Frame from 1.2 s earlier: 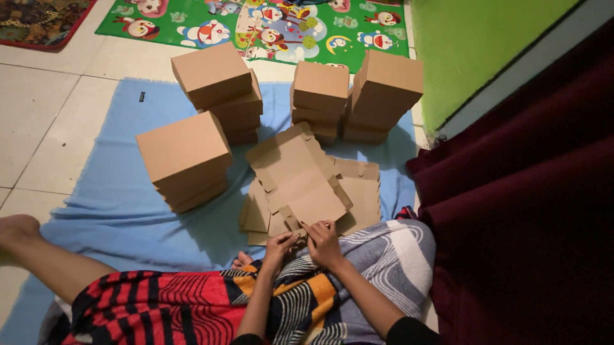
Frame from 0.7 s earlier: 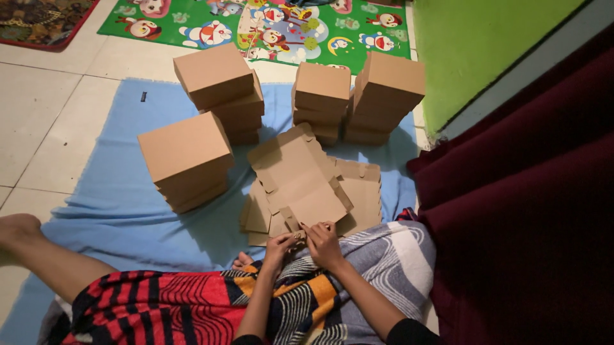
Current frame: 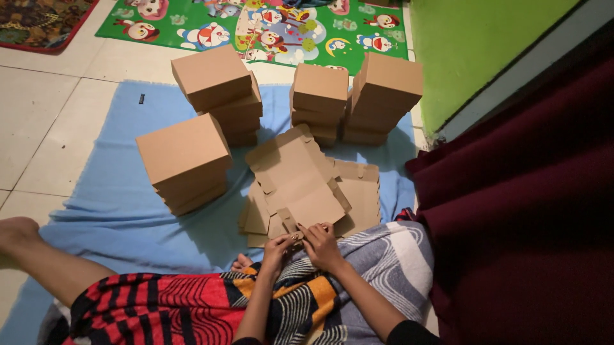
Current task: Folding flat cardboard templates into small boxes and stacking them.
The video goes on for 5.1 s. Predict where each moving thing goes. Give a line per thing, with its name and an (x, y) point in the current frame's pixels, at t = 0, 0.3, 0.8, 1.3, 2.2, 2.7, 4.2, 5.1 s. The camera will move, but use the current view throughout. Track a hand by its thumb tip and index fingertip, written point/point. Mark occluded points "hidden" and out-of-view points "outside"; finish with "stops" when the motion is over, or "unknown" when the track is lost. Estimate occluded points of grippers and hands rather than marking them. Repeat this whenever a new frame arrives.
right hand: (301, 239)/(296, 225) (302, 238)/(296, 224) (310, 236)/(298, 223) (313, 239)/(299, 224) (308, 235)/(305, 232) (308, 235)/(307, 235) (306, 234)/(306, 236) (309, 241)/(302, 231)

